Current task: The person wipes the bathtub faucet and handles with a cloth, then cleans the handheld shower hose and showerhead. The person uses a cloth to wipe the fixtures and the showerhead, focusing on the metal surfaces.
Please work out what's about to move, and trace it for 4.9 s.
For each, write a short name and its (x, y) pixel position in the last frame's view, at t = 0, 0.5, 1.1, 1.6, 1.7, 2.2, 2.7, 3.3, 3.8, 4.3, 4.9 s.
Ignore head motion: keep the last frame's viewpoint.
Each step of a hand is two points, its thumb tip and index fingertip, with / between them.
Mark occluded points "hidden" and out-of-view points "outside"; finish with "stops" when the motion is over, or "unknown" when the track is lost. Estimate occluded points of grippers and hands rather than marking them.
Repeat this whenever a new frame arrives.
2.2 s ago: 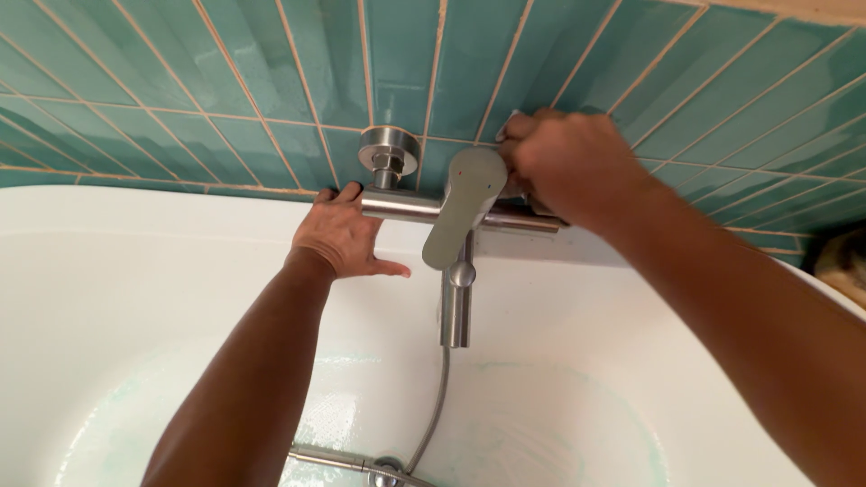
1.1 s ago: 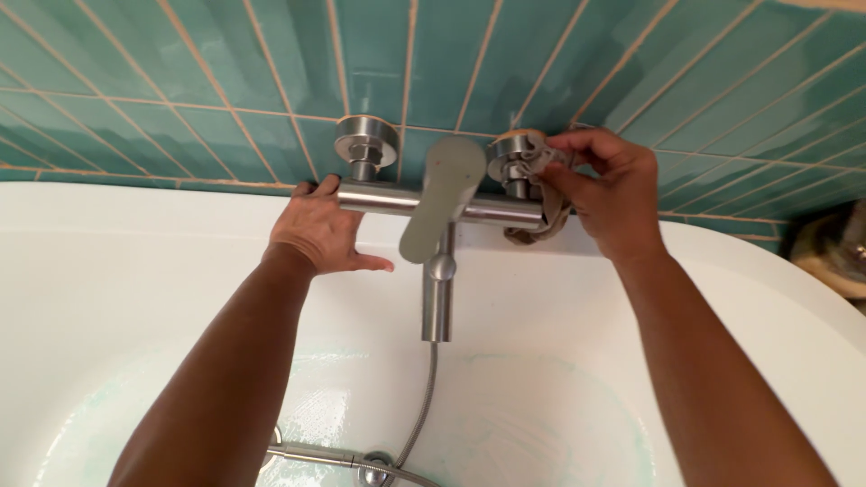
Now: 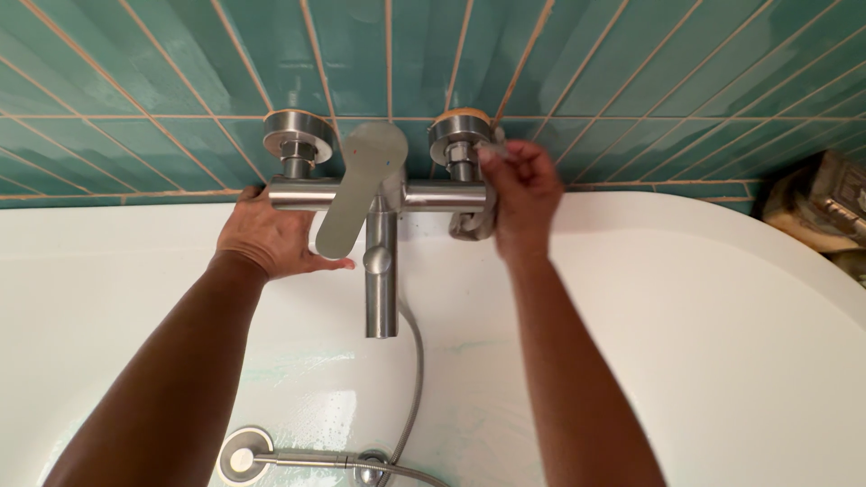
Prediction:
grey cloth: (482, 203) (461, 217) (438, 222) (502, 193) (492, 158) (475, 184) (468, 232) (500, 261) (439, 171) (463, 225) (450, 234)
left hand: (352, 273)/(327, 198) (349, 273)/(324, 199) (353, 276)/(316, 213) (356, 278)/(321, 209) (357, 279)/(317, 214) (354, 274)/(323, 197) (355, 284)/(315, 223) (348, 282)/(316, 217) (354, 283)/(324, 211) (356, 283)/(326, 213) (355, 281)/(319, 211)
right hand: (488, 155)/(502, 145) (473, 172)/(489, 157) (434, 165)/(459, 174) (523, 164)/(515, 159) (484, 161)/(485, 153) (447, 172)/(447, 168) (512, 205)/(486, 180) (463, 267)/(465, 241) (438, 233)/(424, 196) (421, 269)/(416, 230) (475, 220)/(460, 212)

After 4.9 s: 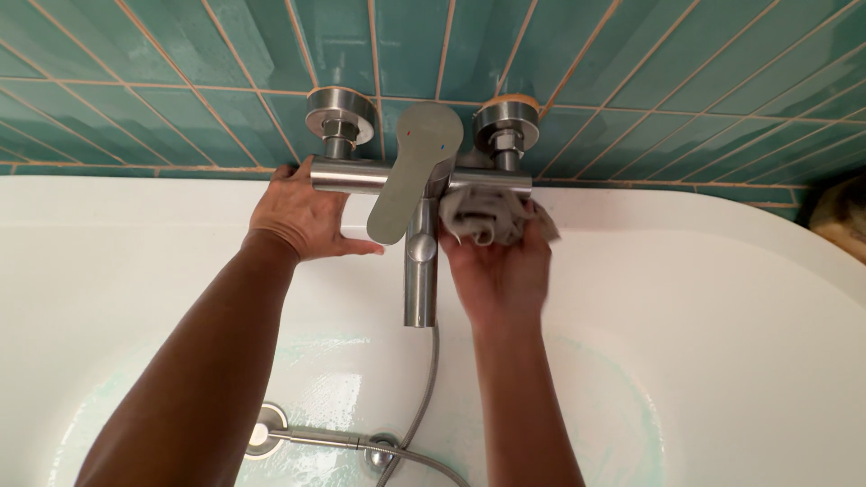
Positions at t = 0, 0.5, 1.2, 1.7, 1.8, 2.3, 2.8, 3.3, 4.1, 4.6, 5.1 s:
grey cloth: (490, 216) (488, 183) (406, 242) (424, 198) (443, 264) (502, 174) (498, 221) (475, 223) (508, 150) (482, 174) (486, 149)
left hand: (381, 259)/(349, 185) (381, 253)/(349, 179) (369, 238)/(348, 194) (379, 254)/(351, 185) (378, 253)/(354, 184) (382, 251)/(338, 201) (383, 253)/(347, 188) (384, 253)/(347, 190) (383, 252)/(342, 194) (382, 252)/(346, 188) (386, 250)/(349, 185)
right hand: (516, 205)/(504, 194) (513, 196)/(495, 174) (372, 268)/(364, 221) (425, 201)/(428, 152) (473, 225)/(474, 177) (444, 225)/(454, 180) (510, 219)/(493, 189) (494, 203)/(487, 187) (510, 202)/(524, 182) (471, 206)/(474, 161) (487, 185)/(470, 154)

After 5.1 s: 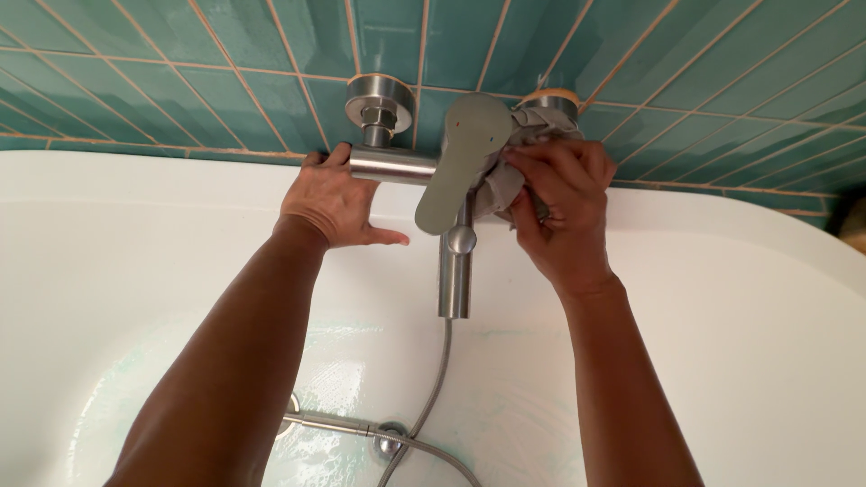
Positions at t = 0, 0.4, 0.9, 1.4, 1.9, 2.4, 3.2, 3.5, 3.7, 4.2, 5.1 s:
grey cloth: (521, 156) (523, 150) (528, 144) (572, 145) (511, 229) (521, 232) (515, 232) (516, 237) (516, 256) (586, 237) (507, 253)
right hand: (517, 191)/(505, 160) (517, 192)/(503, 158) (518, 192)/(504, 159) (578, 160)/(576, 140) (533, 223)/(513, 196) (567, 212)/(541, 182) (550, 200)/(534, 174) (556, 213)/(536, 185) (559, 245)/(555, 225) (593, 243)/(576, 247) (514, 268)/(492, 272)

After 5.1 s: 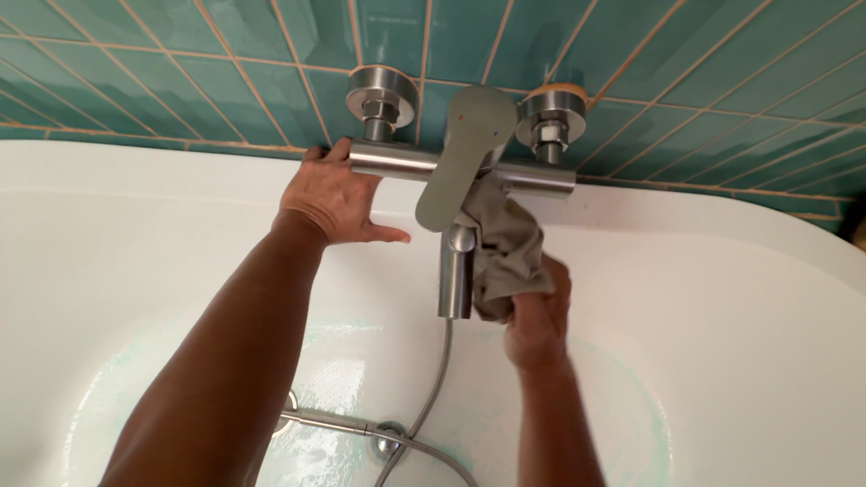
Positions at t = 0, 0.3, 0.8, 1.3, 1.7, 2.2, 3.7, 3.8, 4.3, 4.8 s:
grey cloth: (505, 248) (485, 246) (487, 232) (461, 298) (423, 308) (507, 260) (345, 170) (338, 178) (343, 196) (405, 195)
left hand: (404, 240)/(370, 176) (401, 244)/(373, 164) (400, 243)/(370, 171) (400, 243)/(370, 174) (397, 238)/(371, 171) (401, 245)/(361, 191) (378, 218)/(378, 177) (387, 212)/(384, 168) (382, 214)/(387, 172) (380, 227)/(372, 185)
right hand: (511, 264)/(489, 267) (495, 262)/(470, 266) (490, 228)/(478, 187) (465, 325)/(443, 307) (418, 327)/(423, 304) (510, 273)/(498, 257) (363, 220)/(347, 156) (365, 212)/(354, 154) (359, 232)/(322, 189) (425, 200)/(413, 164)

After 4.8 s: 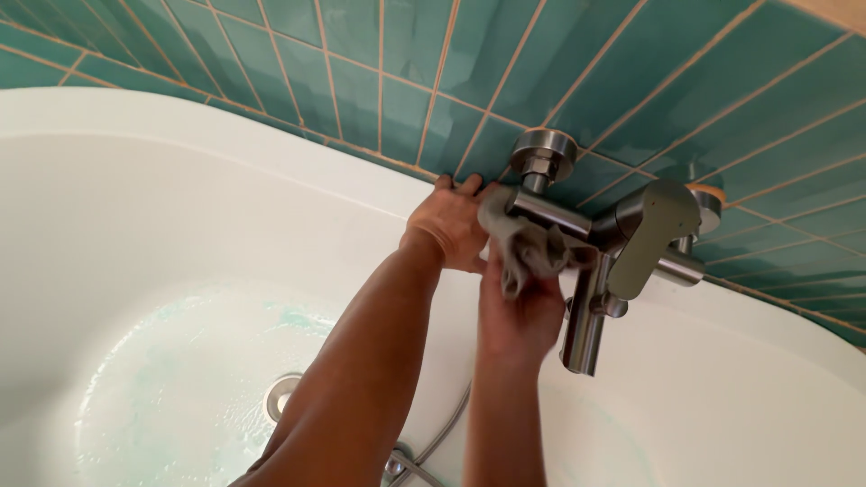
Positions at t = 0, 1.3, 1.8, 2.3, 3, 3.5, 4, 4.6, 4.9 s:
grey cloth: (525, 243) (498, 386) (594, 318) (671, 337) (751, 151) (730, 142) (695, 173) (626, 209) (727, 196)
metal faucet lever handle: (654, 237) (654, 237) (657, 226) (677, 228) (700, 237) (728, 247) stops
left hand: (483, 263)/(478, 222) (502, 274)/(490, 207) (497, 275)/(470, 215) (501, 275)/(477, 210) (504, 273)/(491, 197) (502, 271)/(486, 197) (499, 268)/(467, 216) (501, 275)/(480, 202) (500, 275)/(486, 193)
right hand: (544, 253)/(541, 219) (559, 378)/(550, 350) (615, 317)/(607, 259) (709, 350)/(694, 293) (621, 248)/(622, 235) (604, 229)/(595, 219) (602, 264)/(604, 248) (613, 184)/(622, 198) (776, 162)/(737, 173)

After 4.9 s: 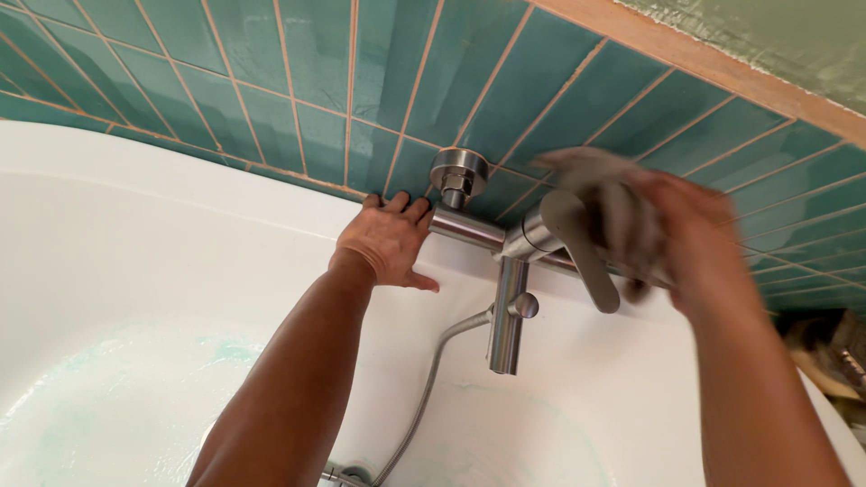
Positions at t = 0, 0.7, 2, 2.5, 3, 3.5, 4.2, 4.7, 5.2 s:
grey cloth: (616, 210) (531, 314) (488, 411) (599, 337) (534, 323) (519, 218) (512, 273) outside (467, 324)
metal faucet lever handle: (582, 248) (582, 248) (582, 248) (583, 244) (563, 238) stops
left hand: (436, 289)/(421, 211) (437, 290)/(400, 240) (434, 288)/(402, 231) (437, 285)/(405, 228) (435, 280)/(408, 218) (434, 285)/(400, 231) (431, 289)/(404, 231) (441, 262)/(431, 181) (436, 284)/(427, 206)
right hand: (648, 180)/(622, 190) (538, 317)/(529, 286) (512, 356)/(469, 351) (640, 295)/(607, 294) (552, 282)/(536, 304) (549, 276)/(527, 236) (549, 317)/(524, 288) outside/(464, 473) (467, 338)/(506, 285)

